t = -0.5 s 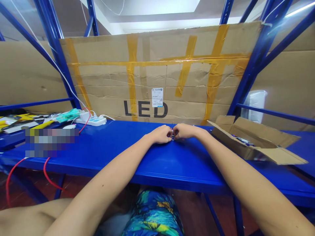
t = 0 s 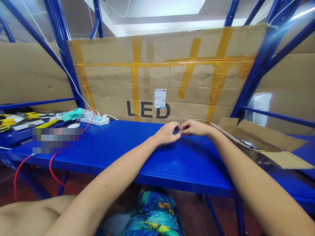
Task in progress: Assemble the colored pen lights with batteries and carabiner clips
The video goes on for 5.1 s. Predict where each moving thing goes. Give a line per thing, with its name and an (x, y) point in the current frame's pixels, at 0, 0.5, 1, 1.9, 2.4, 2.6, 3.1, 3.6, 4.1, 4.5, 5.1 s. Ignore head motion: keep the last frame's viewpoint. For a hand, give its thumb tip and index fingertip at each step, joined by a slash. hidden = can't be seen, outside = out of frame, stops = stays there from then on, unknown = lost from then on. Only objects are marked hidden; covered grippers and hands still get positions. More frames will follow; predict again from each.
gray metal pen light barrel: (177, 132) (176, 130) (175, 132) (174, 134) (173, 133) (173, 134) (174, 133) (173, 132) (165, 131) hidden hidden
pen light end cap with carabiner clip: (181, 131) (180, 130) hidden hidden (176, 134) (177, 134) (178, 136) (177, 137) (178, 135) (176, 137) (175, 140)
left hand: (180, 133)/(180, 131) (175, 130)/(176, 129) (175, 133)/(175, 133) (174, 134)/(175, 137) (174, 136)/(174, 137) (173, 138)/(173, 139) (171, 137)/(170, 140) (170, 136)/(169, 140) (166, 134)/(166, 133) (163, 136)/(165, 138) (166, 137)/(166, 139)
right hand: (180, 134)/(184, 136) (178, 133)/(182, 135) (176, 135)/(181, 139) (177, 137)/(173, 138) (177, 137)/(177, 140) (180, 137)/(179, 141) (180, 138)/(181, 142) (181, 138)/(182, 141) (180, 135)/(180, 138) (177, 136)/(176, 140) (175, 140)/(174, 144)

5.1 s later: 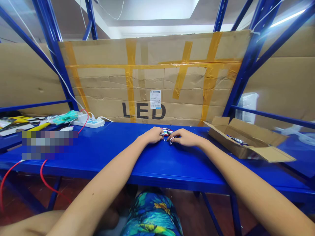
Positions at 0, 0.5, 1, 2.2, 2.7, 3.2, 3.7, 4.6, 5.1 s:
gray metal pen light barrel: hidden hidden hidden (154, 137) (150, 141) (150, 141) (158, 148) stops
left hand: (163, 138)/(162, 140) (165, 140)/(163, 141) (165, 143)/(161, 142) (157, 138)/(155, 140) (154, 140)/(153, 139) (151, 139)/(152, 139) (159, 145)/(159, 143) (164, 143)/(165, 144) (163, 143)/(166, 144)

